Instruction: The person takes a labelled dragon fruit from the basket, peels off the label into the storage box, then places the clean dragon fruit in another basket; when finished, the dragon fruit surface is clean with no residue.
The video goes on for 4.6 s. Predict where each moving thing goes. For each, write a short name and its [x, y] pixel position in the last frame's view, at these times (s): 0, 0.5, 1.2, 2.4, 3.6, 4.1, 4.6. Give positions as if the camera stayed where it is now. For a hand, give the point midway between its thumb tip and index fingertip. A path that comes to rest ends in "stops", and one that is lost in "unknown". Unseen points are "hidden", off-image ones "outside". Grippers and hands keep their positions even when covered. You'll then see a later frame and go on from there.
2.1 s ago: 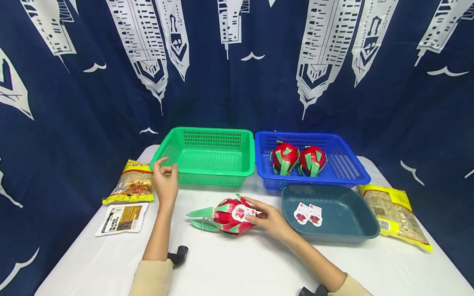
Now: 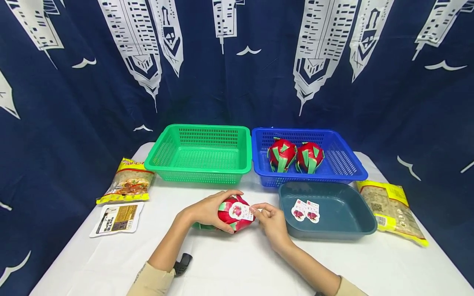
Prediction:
red dragon fruit with green leaves: [229, 214] [230, 212] [231, 213] [230, 212] [232, 211] [284, 146] [308, 151]
white dragon fruit sticker label: [241, 211] [277, 198] [330, 214] [325, 212] stops
left hand: [244, 212] [243, 211] [243, 211] [243, 210] [247, 209] [294, 146] [320, 148]
right hand: [256, 208] [297, 195] [333, 204] [328, 207] [338, 195] [356, 162] [354, 167]

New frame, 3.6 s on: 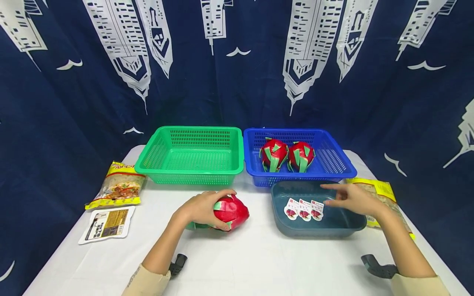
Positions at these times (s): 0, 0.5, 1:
red dragon fruit with green leaves: [225, 212] [275, 146] [298, 150]
left hand: [240, 209] [285, 146] [310, 147]
right hand: [328, 193] [345, 160] [344, 165]

